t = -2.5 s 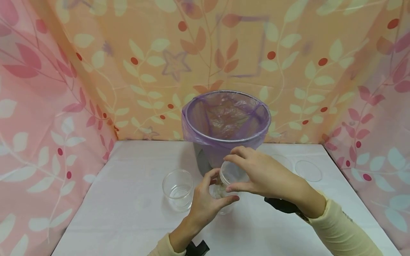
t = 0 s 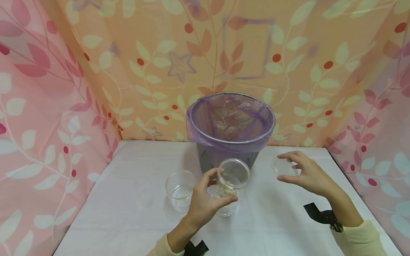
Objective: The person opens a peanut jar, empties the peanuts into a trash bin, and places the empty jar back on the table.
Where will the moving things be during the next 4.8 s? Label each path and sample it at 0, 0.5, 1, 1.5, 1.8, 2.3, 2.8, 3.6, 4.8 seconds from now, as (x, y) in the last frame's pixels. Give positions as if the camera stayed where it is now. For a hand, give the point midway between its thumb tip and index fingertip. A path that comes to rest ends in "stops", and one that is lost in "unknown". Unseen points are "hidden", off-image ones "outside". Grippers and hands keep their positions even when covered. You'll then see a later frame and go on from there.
small clear round jar lid: (288, 168) (290, 171) (292, 175) (292, 182) (292, 187) (292, 191) (293, 193) (294, 194) (295, 197)
right hand: (278, 169) (283, 171) (284, 176) (286, 182) (286, 187) (287, 191) (285, 195) (285, 188) (294, 151)

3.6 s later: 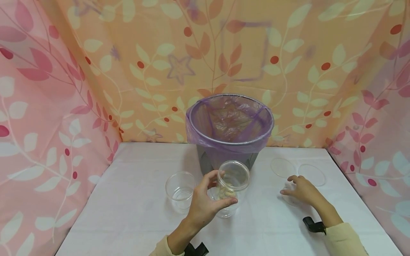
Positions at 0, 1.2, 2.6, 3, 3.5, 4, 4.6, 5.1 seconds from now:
clear plastic peanut jar: (231, 183) (230, 184) (231, 183) (231, 183) (230, 182) (227, 180) (206, 164) (192, 144)
right hand: (285, 188) (293, 152) (274, 117) (270, 117) stops

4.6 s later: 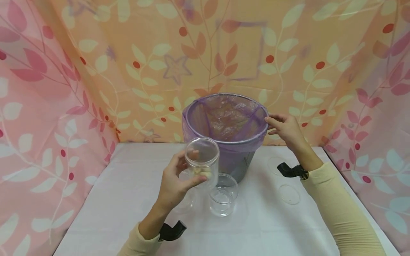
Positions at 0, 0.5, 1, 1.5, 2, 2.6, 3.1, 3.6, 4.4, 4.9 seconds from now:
clear plastic peanut jar: (202, 163) (188, 144) (179, 125) (176, 109) (178, 100) (185, 99) (189, 100) (190, 100) (193, 99) (195, 99)
left hand: (199, 165) (185, 146) (176, 126) (173, 109) (175, 98) (185, 99) (189, 101) (192, 103) (194, 100) (196, 104)

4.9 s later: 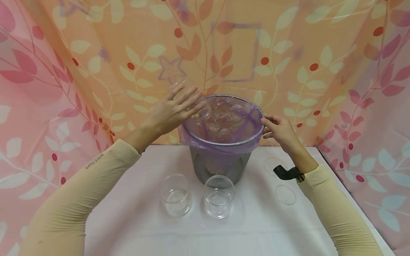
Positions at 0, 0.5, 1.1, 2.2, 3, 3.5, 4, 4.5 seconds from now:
clear plastic peanut jar: (191, 101) (194, 101) (197, 101) (195, 101) (198, 100) (199, 100) (195, 100) (191, 106)
left hand: (192, 106) (197, 105) (200, 102) (197, 103) (197, 100) (195, 100) (189, 100) (184, 108)

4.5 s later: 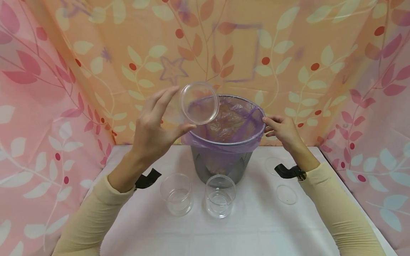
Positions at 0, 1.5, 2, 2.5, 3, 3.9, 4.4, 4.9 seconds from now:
clear plastic peanut jar: (193, 105) (215, 140) (226, 157) (245, 173) (257, 182) (264, 194) (262, 195) (260, 194)
left hand: (186, 108) (212, 148) (224, 161) (243, 179) (256, 186) (265, 197) (261, 197) (257, 195)

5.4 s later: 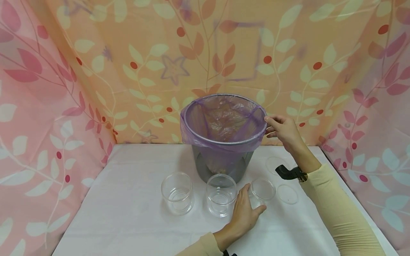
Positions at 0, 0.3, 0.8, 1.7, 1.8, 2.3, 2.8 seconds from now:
left hand: (258, 196) (257, 195) (256, 195) (260, 193) (261, 193) (254, 181) (230, 168)
right hand: (264, 119) (264, 119) (264, 119) (265, 121) (266, 123) (271, 134) (270, 143)

